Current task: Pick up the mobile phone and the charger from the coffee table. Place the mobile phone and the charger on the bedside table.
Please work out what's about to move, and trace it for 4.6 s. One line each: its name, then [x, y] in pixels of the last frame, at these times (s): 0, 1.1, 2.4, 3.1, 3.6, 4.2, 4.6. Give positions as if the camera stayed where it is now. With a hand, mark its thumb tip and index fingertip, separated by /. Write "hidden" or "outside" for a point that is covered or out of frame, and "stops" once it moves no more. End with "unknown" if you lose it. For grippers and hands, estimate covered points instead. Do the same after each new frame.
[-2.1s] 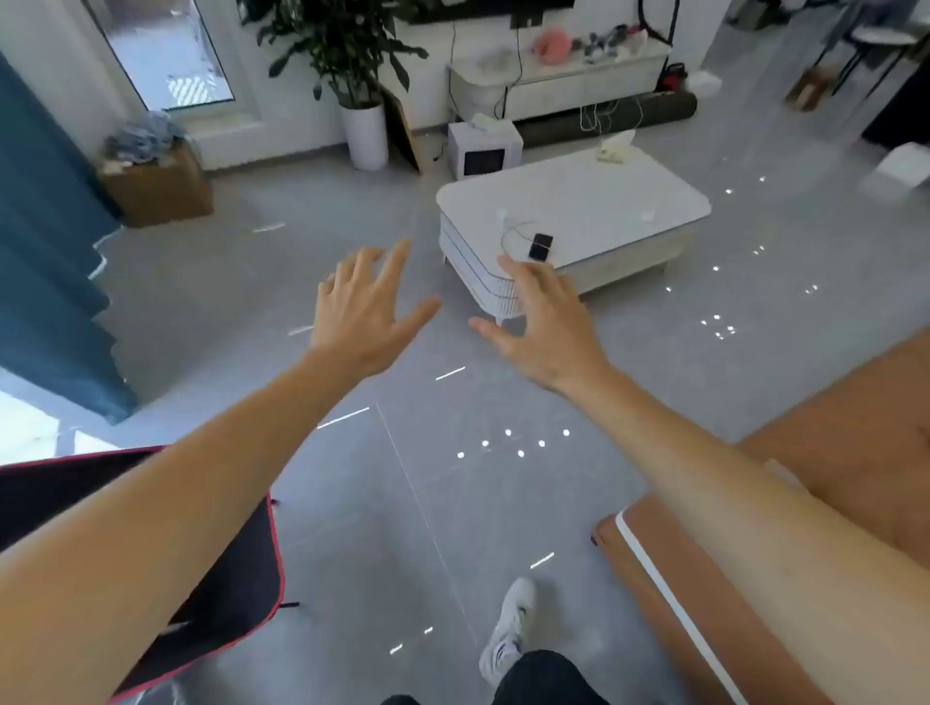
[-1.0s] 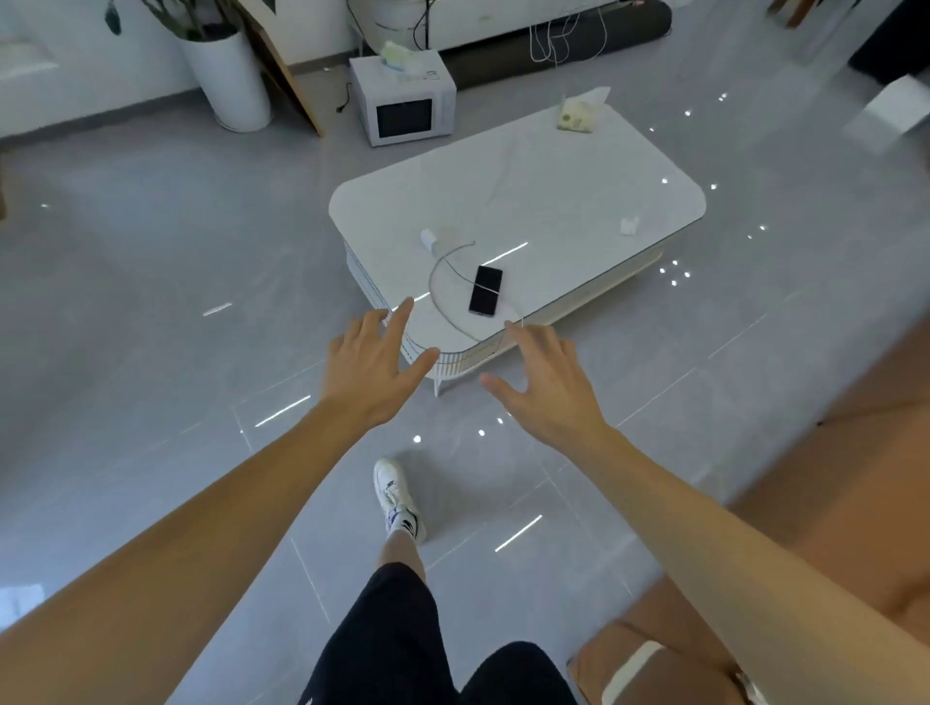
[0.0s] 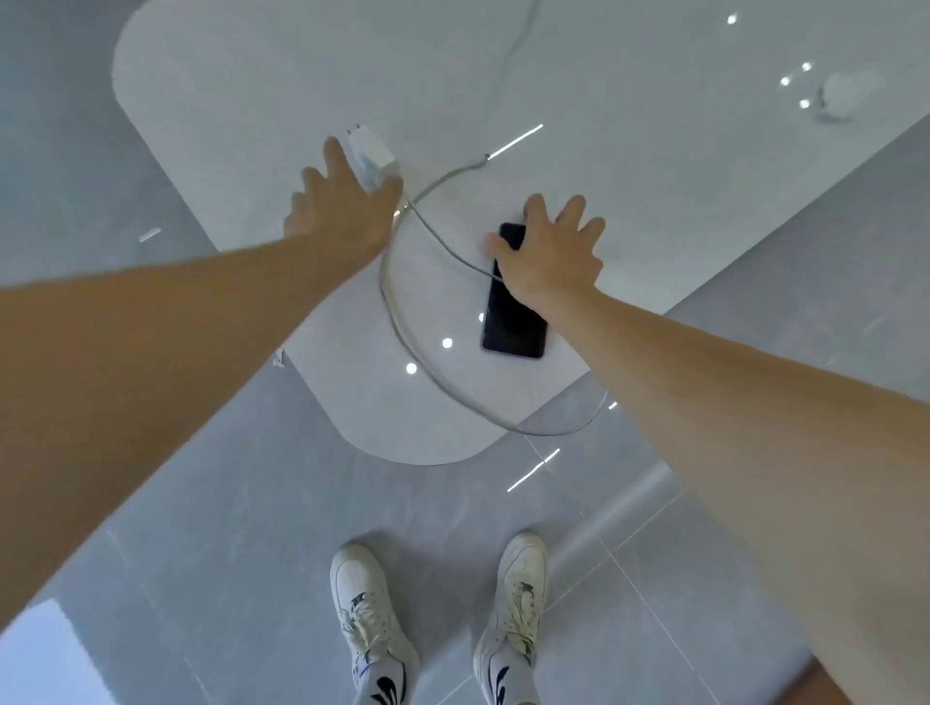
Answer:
black mobile phone: [517, 298] [539, 315] hidden hidden hidden hidden outside
white charger plug: [372, 154] [371, 194] hidden hidden hidden hidden outside
white charging cable: [465, 403] [508, 444] hidden hidden hidden hidden outside
left hand: [393, 175]/[334, 146] [415, 192]/[377, 182] unknown
right hand: [496, 238]/[533, 215] [512, 231]/[542, 247] unknown

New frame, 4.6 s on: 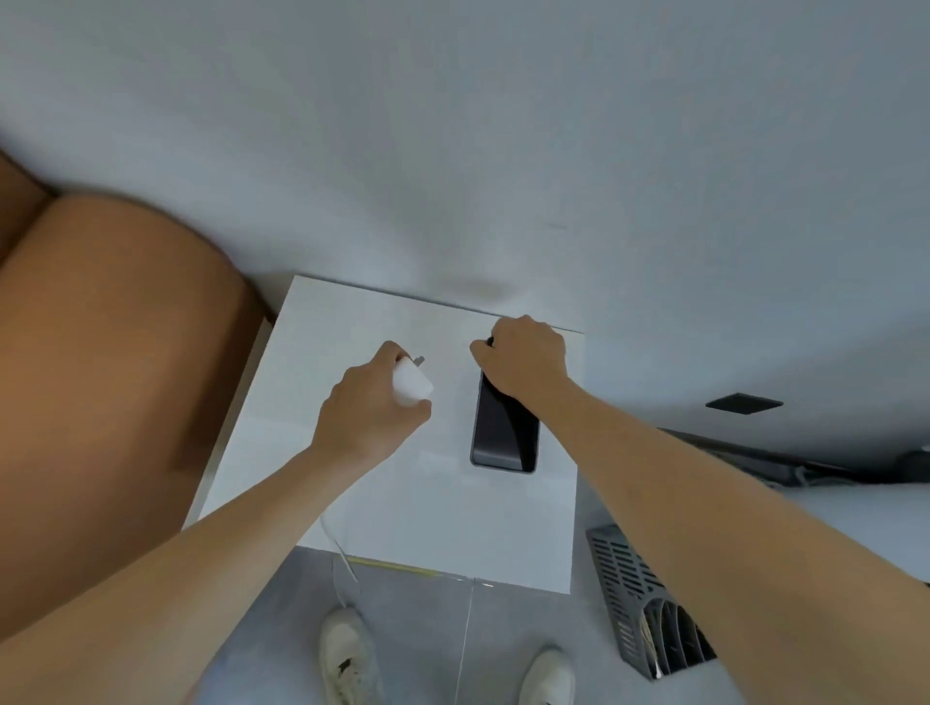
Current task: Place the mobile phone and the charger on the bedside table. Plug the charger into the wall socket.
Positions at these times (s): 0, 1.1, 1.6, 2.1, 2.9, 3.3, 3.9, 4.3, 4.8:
black mobile phone: [506, 411] [455, 392] [454, 389] [455, 377] [463, 369] stops
white charger plug: [411, 381] [390, 396] [389, 393] [396, 389] [601, 470] [696, 472] outside [751, 537] [737, 541]
white charging cable: [343, 557] [326, 566] [327, 570] [353, 578] outside [590, 575] [511, 570] [534, 698] outside
left hand: [429, 403]/[411, 370] [404, 414]/[386, 386] [408, 410]/[386, 380] [418, 411]/[386, 372] [601, 528]/[584, 474] [555, 605]/[548, 612] [409, 534]/[401, 596] [558, 525]/[555, 530] [587, 529]/[583, 504]
right hand: [492, 345]/[511, 361] [445, 313]/[463, 317] [445, 318]/[459, 318] [465, 344]/[472, 340] [580, 471]/[569, 482] [670, 460]/[672, 482] [899, 527]/[898, 535] [719, 522]/[714, 530] [691, 530]/[679, 536]

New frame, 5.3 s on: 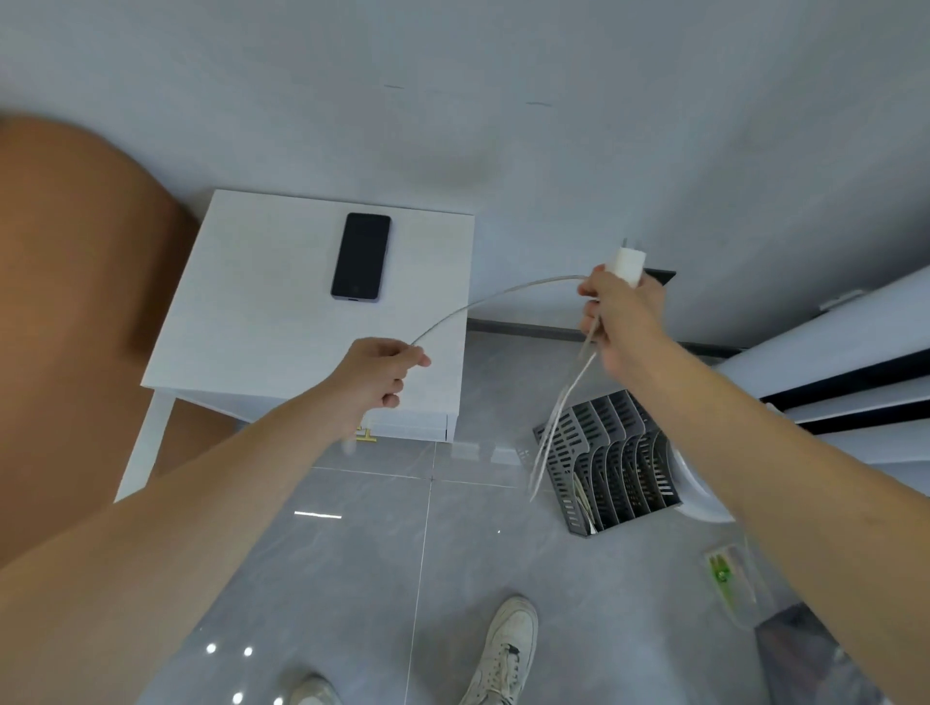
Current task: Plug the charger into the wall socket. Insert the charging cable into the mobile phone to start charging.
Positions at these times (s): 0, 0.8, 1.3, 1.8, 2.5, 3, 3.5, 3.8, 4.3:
white charger plug: [626, 267] [605, 320] [631, 308] [648, 294] [643, 287] [645, 281] [641, 285] [631, 305] [631, 305]
white charging cable: [538, 283] [550, 406] [463, 451] [506, 439] [508, 436] [512, 438] [500, 445] [475, 451] [478, 440]
left hand: [418, 353]/[429, 367] [371, 293]/[381, 303] [491, 279]/[496, 287] [523, 293]/[520, 307] [524, 291]/[517, 305] [524, 285]/[523, 301] [521, 284]/[517, 300] [516, 275]/[514, 291] [453, 303]/[449, 322]
right hand: [583, 291]/[599, 277] [578, 318]/[590, 331] [615, 308]/[627, 311] [634, 293]/[647, 299] [630, 286]/[639, 293] [628, 286]/[644, 287] [618, 289]/[646, 293] [587, 280]/[594, 279] [457, 296]/[453, 307]

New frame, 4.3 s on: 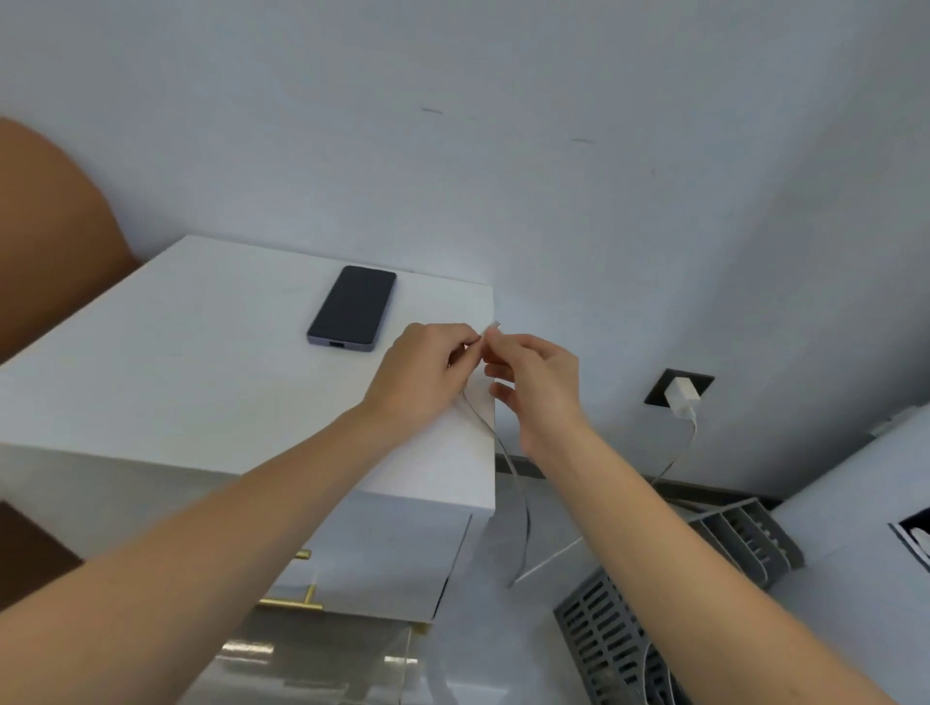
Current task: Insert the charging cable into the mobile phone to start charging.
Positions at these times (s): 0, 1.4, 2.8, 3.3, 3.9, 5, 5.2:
black mobile phone: [352, 307] [406, 313] [393, 325] [388, 334] stops
white charging cable: [520, 573] [549, 612] [547, 541] stops
left hand: [488, 334]/[477, 370] [445, 306]/[406, 311] [425, 334]/[368, 322] [310, 308]/[290, 306] [299, 326]/[286, 318] stops
right hand: [490, 331]/[482, 349] [427, 365]/[418, 389] [451, 373]/[445, 390] [460, 358]/[454, 373] stops

